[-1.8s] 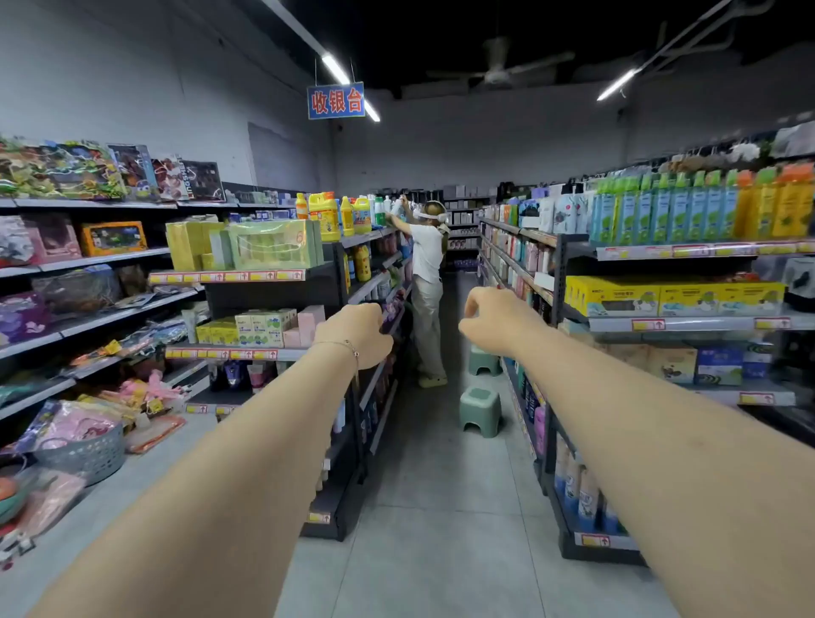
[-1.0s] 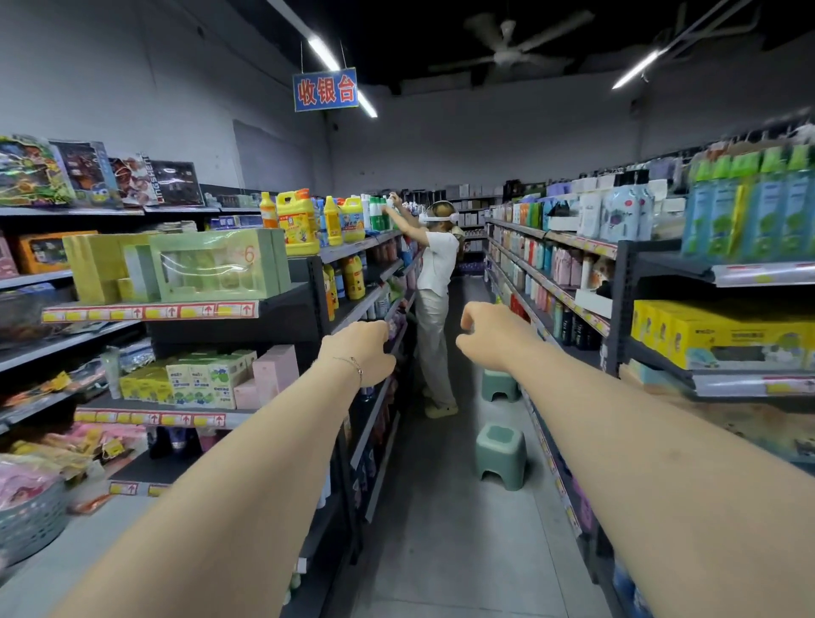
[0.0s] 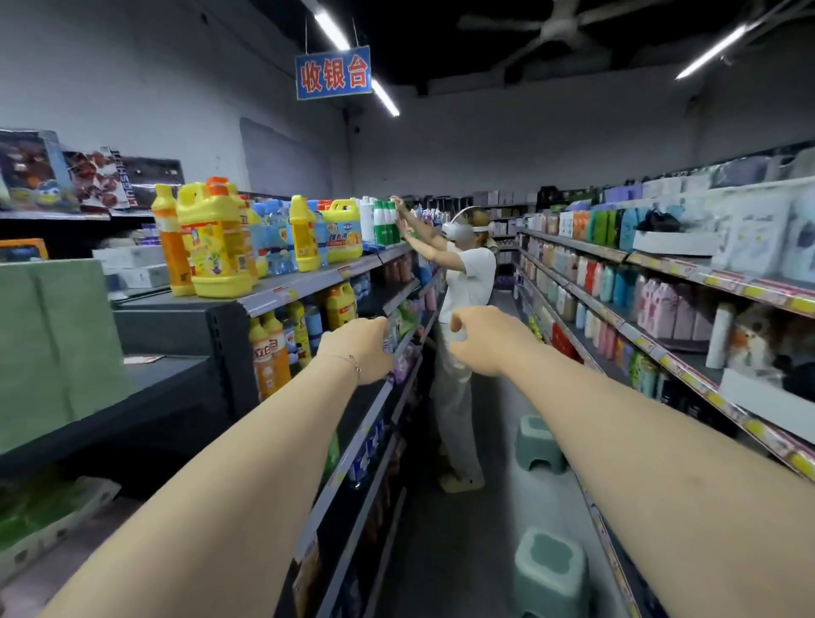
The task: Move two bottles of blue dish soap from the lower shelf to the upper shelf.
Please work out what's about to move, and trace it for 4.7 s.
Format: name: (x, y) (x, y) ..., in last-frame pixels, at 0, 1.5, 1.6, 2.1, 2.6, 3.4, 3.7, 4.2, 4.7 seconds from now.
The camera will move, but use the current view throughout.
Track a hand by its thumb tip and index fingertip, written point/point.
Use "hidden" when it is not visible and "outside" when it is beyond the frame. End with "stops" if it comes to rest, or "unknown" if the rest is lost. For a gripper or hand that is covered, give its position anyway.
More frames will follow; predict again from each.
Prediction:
left hand: (386, 352)/(383, 335) (373, 298)/(370, 293) (373, 297)/(371, 293) (368, 298)/(363, 295) (358, 303)/(343, 298) (357, 308)/(344, 308) (364, 308)/(353, 298) (357, 300)/(342, 288) (357, 299)/(348, 289)
right hand: (456, 336)/(456, 329) (387, 293)/(385, 292) (386, 293)/(384, 293) (369, 297)/(367, 296) (358, 303)/(352, 296) (355, 304)/(347, 297) (360, 306)/(351, 294) (357, 305)/(350, 295) (364, 304)/(353, 293)

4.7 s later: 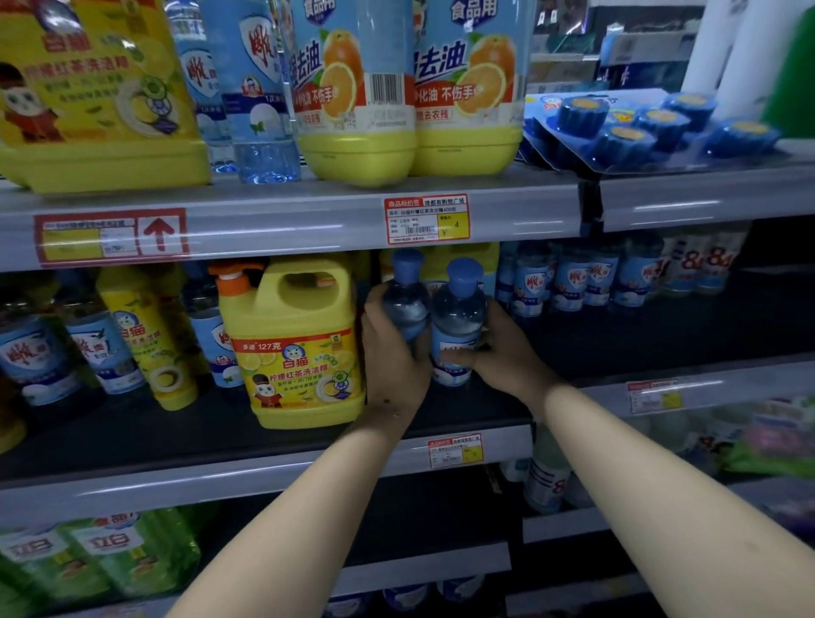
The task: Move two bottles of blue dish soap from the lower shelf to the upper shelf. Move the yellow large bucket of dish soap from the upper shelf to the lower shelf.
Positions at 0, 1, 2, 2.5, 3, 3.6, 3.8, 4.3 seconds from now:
clear blue dish soap bottle: (405, 319) (53, 109) (180, 63) (188, 64) stops
clear blue dish soap bottle: (457, 324) (215, 118) (240, 45) (234, 76) stops
large yellow pump jug with yellow cartoon label: (99, 87) (99, 87) (99, 87) (42, 39) outside outside outside outside
left hand: (422, 328)/(386, 287) outside outside (52, 54)/outside outside outside outside outside
right hand: (440, 354)/(457, 300) (149, 90)/(161, 40) (164, 3)/outside outside outside outside outside outside/(18, 351)

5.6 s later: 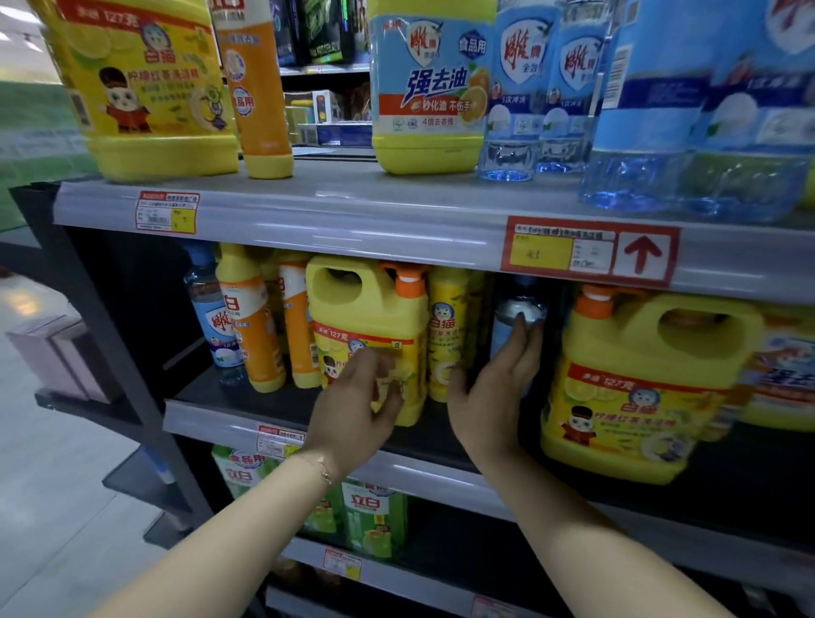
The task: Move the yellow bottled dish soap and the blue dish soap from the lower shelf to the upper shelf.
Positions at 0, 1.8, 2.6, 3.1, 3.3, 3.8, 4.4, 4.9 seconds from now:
slim yellow dish soap bottle with orange cap: (447, 334) hidden (430, 353) outside outside outside outside outside
clear blue dish soap bottle: (516, 334) (511, 358) (495, 329) outside (484, 55) (488, 81) (466, 86) (466, 86)
right hand: (460, 363)/(517, 317) (493, 393)/(530, 355) (491, 386)/(532, 296) outside (466, 7)/outside outside outside outside

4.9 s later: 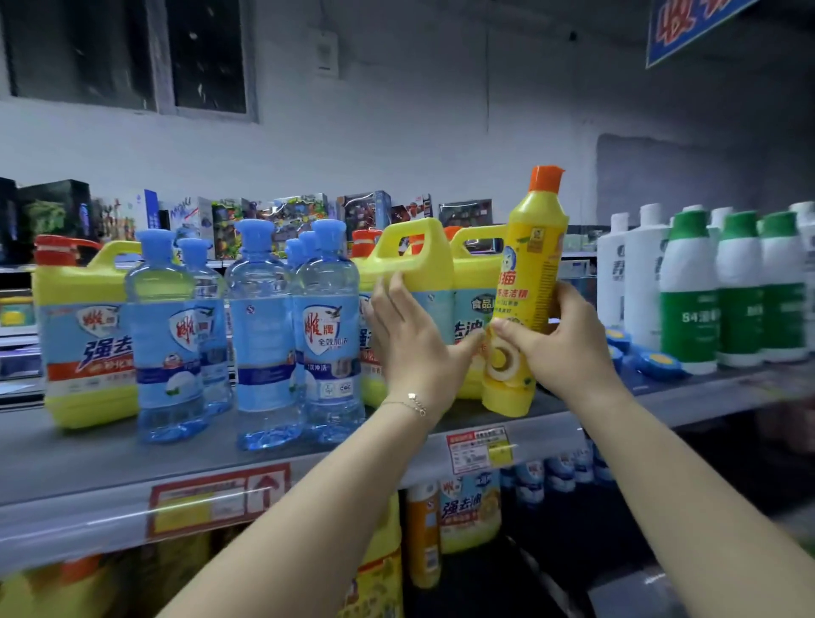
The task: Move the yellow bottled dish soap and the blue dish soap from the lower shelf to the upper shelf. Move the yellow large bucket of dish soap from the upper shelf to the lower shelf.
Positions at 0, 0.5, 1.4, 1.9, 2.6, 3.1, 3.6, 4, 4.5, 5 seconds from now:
slim yellow dish soap bottle with orange cap: (525, 293) (485, 312) hidden hidden (470, 311) stops
large yellow pump jug with blue label: (407, 306) (405, 309) (440, 282) (525, 337) (562, 597) (509, 550) (491, 520) (487, 517) (493, 515) (507, 507)
slim orange-label dish soap bottle with yellow cap: (423, 533) (423, 533) (423, 533) (423, 533) (423, 533) (423, 533) (423, 533) (430, 509) (435, 522) (466, 531)
left hand: (484, 324)/(400, 273) (462, 339)/(373, 272) (492, 325)/(401, 249) (558, 440)/(514, 346) outside/(492, 617) (485, 614)/(456, 543) (470, 551)/(442, 516) (427, 507)/(402, 503) (439, 530)/(413, 523) (460, 574)/(437, 540)
right hand: (492, 313)/(515, 290) (462, 330)/(492, 304) (484, 301)/(485, 270) (525, 328)/(546, 286) outside/(575, 519) (542, 582)/(537, 494) (488, 547)/(524, 476) (487, 536)/(513, 478) (491, 543)/(520, 484) (466, 560)/(475, 502)

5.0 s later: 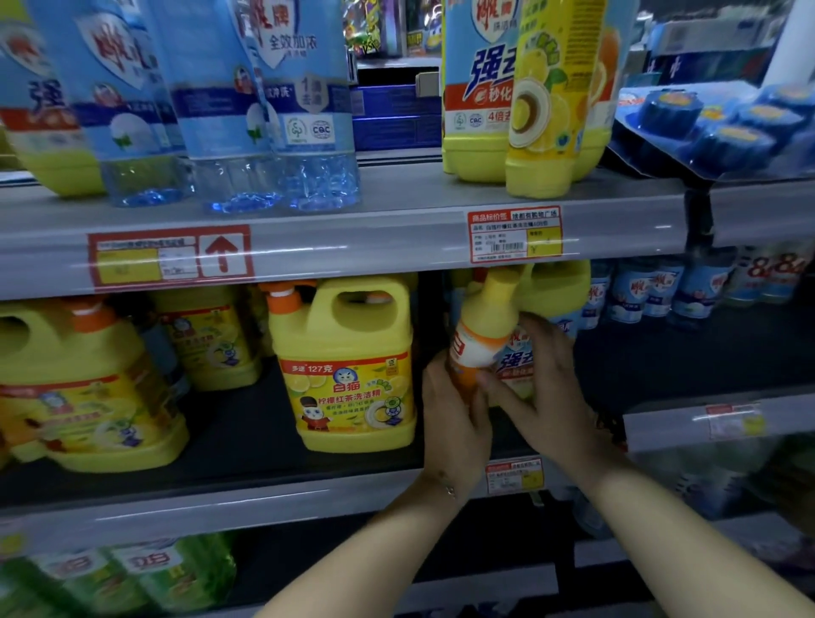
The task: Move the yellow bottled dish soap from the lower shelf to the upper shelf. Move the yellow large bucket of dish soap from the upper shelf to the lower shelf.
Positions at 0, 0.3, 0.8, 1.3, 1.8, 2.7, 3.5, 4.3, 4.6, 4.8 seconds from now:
slim orange-label dish soap bottle with yellow cap: (481, 334) (456, 354) (221, 261) outside outside outside stops
large yellow pump jug with yellow cartoon label: hidden hidden outside outside outside outside outside (168, 392) (195, 382) (185, 383)
left hand: (477, 380)/(456, 347) (469, 407)/(435, 366) (337, 383)/(309, 307) outside outside outside unknown
right hand: (480, 364)/(504, 310) (442, 397)/(464, 328) (278, 318)/(299, 219) outside outside outside outside (180, 415)/(219, 365) (217, 448)/(226, 420) (186, 470)/(189, 446)

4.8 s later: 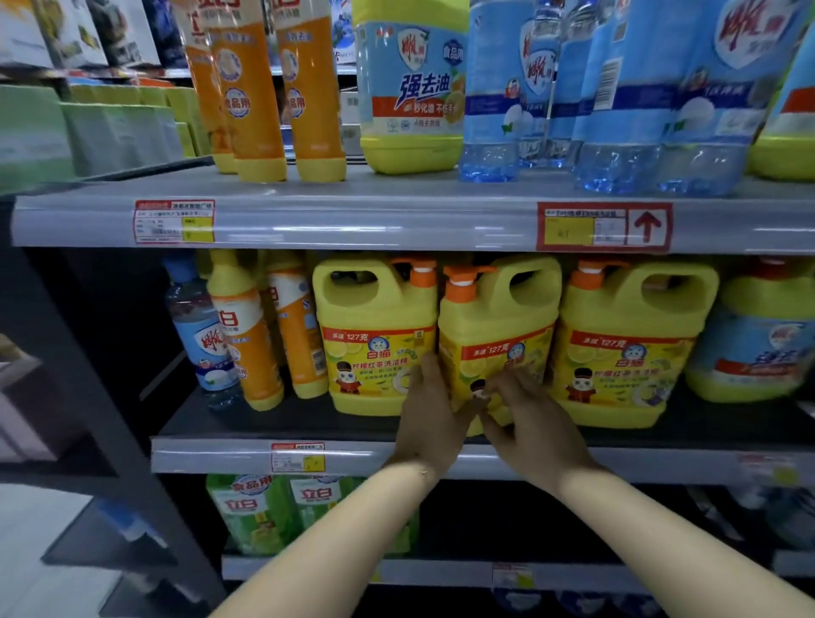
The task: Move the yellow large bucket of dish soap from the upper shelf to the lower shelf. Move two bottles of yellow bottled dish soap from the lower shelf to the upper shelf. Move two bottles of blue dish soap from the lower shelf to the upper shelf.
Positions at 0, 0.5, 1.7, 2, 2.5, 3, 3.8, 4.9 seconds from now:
slim orange-label dish soap bottle with yellow cap: (246, 331) (246, 331) (216, 339) (210, 350) (153, 324) (87, 100) (131, 37) (146, 58)
slim orange-label dish soap bottle with yellow cap: (298, 326) (298, 326) (286, 312) (264, 333) (247, 311) (221, 113) (246, 26) (251, 68)
left hand: (487, 394)/(451, 359) (267, 388)/(245, 368) (253, 365)/(228, 347) (253, 375)/(222, 351) (213, 358)/(175, 325) (169, 146)/(127, 93) (180, 21)/(145, 34) (199, 339)/(169, 310)
right hand: (484, 418)/(486, 398) (301, 402)/(303, 378) (274, 369)/(317, 335) (244, 390)/(294, 353) (220, 384)/(229, 354) (166, 226)/(170, 161) (202, 82)/(256, 38) (202, 351)/(216, 345)

